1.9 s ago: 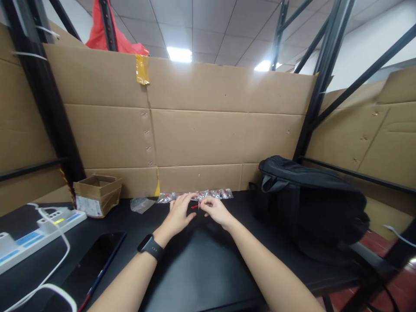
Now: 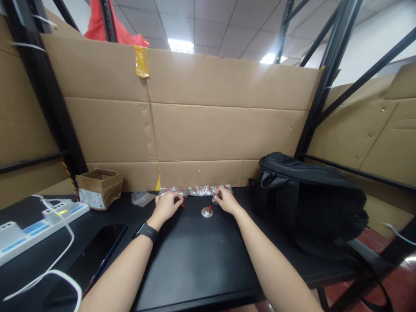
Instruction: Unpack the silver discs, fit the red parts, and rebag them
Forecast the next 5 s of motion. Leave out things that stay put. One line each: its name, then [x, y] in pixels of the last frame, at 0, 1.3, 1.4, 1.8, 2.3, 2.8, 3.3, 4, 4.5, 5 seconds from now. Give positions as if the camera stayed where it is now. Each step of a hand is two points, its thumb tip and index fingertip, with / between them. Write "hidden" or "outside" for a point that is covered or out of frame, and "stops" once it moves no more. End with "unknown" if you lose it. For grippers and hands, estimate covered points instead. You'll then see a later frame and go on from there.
silver disc: [207, 212] [207, 212] [207, 212] [207, 212] [207, 212] [207, 212] [207, 212] [207, 212] [206, 213] [204, 199]
silver disc: [215, 199] [198, 195] [198, 195] [197, 195] [196, 195] [196, 194] [196, 196] [200, 204] [197, 212] [196, 200]
small red part: [209, 209] hidden hidden hidden hidden hidden hidden hidden [208, 209] [207, 198]
small red part: [181, 199] [194, 195] [194, 196] [194, 196] [194, 196] [194, 195] [195, 196] [199, 204] [195, 208] [194, 200]
left hand: [182, 200]/[182, 202] [197, 198]/[196, 194] [197, 198]/[196, 194] [197, 198]/[195, 196] [196, 196]/[196, 195] [194, 197]/[195, 196] [194, 197]/[194, 197] [198, 204]/[200, 204] [196, 207]/[196, 209] [195, 200]/[194, 201]
right hand: [216, 199]/[216, 196] [197, 201]/[201, 193] [197, 202]/[201, 193] [197, 202]/[202, 193] [197, 201]/[204, 192] [196, 201]/[205, 193] [197, 198]/[199, 199] [202, 204]/[203, 206] [208, 213]/[206, 209] [206, 199]/[206, 201]

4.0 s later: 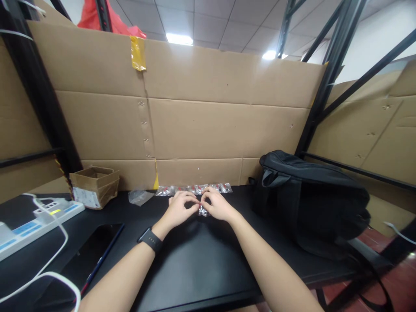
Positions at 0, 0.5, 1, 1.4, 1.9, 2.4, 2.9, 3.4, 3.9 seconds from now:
silver disc: [203, 211] [205, 212] [203, 198] [196, 199] [206, 195] [212, 193] [221, 187] [216, 206] [214, 210]
silver disc: [199, 204] [196, 211] [195, 199] [195, 199] [206, 196] [211, 194] [219, 188] [213, 208] [212, 212]
small red part: hidden [207, 208] [206, 197] [200, 198] [203, 195] [208, 192] [221, 185] [217, 202] [214, 206]
small clear plastic bag: [140, 198] [140, 198] [140, 198] [140, 198] [140, 198] [144, 194] [204, 210] [211, 215] [207, 216]
left hand: [197, 204]/[199, 204] [195, 206]/[195, 208] [193, 200]/[193, 200] [194, 197]/[193, 197] [161, 195]/[163, 189] [140, 197]/[144, 190] [189, 210]/[196, 216] [206, 222]/[212, 216] [203, 223]/[207, 210]
right hand: [201, 204]/[202, 206] [207, 212]/[205, 208] [205, 198]/[205, 200] [197, 199]/[197, 192] [199, 200]/[200, 190] [203, 196]/[204, 187] [212, 191]/[213, 183] [215, 212]/[211, 201] [214, 221]/[211, 209]

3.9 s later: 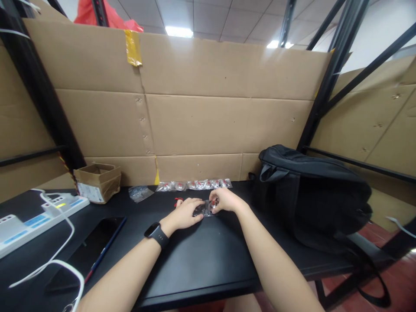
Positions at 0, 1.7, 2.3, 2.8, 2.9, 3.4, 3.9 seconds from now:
small clear plastic bag: [204, 210] [200, 205] [200, 209] [197, 201] [194, 205] [195, 201] [196, 201]
right hand: [213, 215]/[210, 203] [200, 208]/[205, 199] [200, 205]/[204, 196] [206, 207]/[203, 197] [202, 212]/[200, 199] [200, 204]/[199, 204] [205, 203]/[201, 192]

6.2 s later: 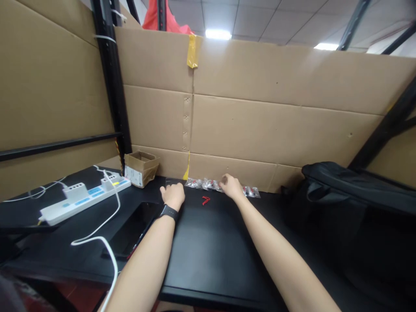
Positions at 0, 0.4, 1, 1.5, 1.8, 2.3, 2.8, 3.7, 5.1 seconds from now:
silver disc: hidden hidden [246, 201] [253, 192] [235, 196] [232, 197] [232, 198] [232, 200] [252, 221]
small red part: [206, 198] [206, 198] [208, 198] [216, 198] [226, 196] [225, 197] [228, 198] [230, 200] [254, 218]
small clear plastic bag: [173, 182] [200, 183] [236, 212] stops
left hand: [180, 191]/[181, 191] [199, 182]/[200, 184] [208, 201]/[210, 196] [218, 197]/[215, 199] [231, 199]/[228, 195] [228, 198]/[228, 197] [227, 198]/[228, 198] [230, 199]/[230, 199] [207, 200]/[207, 201]

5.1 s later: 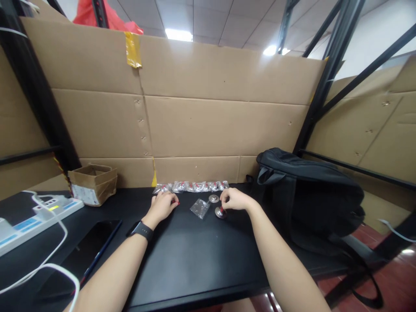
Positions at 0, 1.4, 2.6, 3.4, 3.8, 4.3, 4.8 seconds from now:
silver disc: [214, 198] [219, 202] [194, 194] [194, 193] [194, 194] stops
small red part: [177, 203] [186, 198] [193, 194] [193, 194] [193, 194] stops
left hand: [177, 202]/[177, 204] [188, 198]/[188, 198] [194, 194]/[194, 194] [194, 195]/[196, 195] [192, 197]/[194, 196] [195, 197]/[195, 196] [196, 198]/[195, 199]
right hand: [224, 207]/[224, 207] [223, 208]/[215, 200] [195, 203]/[196, 190] [195, 203]/[198, 192] [194, 202]/[198, 193] [196, 199]/[197, 195] [199, 197]/[199, 199]

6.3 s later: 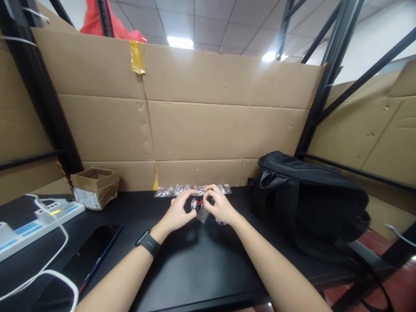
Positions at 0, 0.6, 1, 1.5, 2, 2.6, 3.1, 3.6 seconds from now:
silver disc: [221, 221] [221, 221] [221, 220] [218, 196] [198, 197] [198, 199] [219, 190] [220, 209]
silver disc: [194, 205] [196, 206] [192, 202] [190, 194] [197, 198] [197, 200] [218, 192] [218, 211]
small red part: hidden [223, 218] [222, 216] [221, 194] [200, 197] [199, 198] [215, 189] [222, 205]
small red part: [200, 203] [197, 202] [190, 198] [188, 193] [194, 197] [195, 197] hidden hidden
left hand: [195, 209]/[200, 196] [197, 203]/[198, 203] [190, 199]/[191, 200] [191, 195]/[190, 195] [197, 197]/[196, 196] [198, 199]/[197, 198] [205, 219]/[209, 208] [206, 231]/[212, 222]
right hand: [205, 202]/[204, 202] [215, 199]/[213, 198] [222, 221]/[219, 216] [221, 196]/[219, 196] [200, 199]/[200, 198] [201, 200]/[199, 193] [211, 195]/[210, 185] [220, 217]/[218, 210]

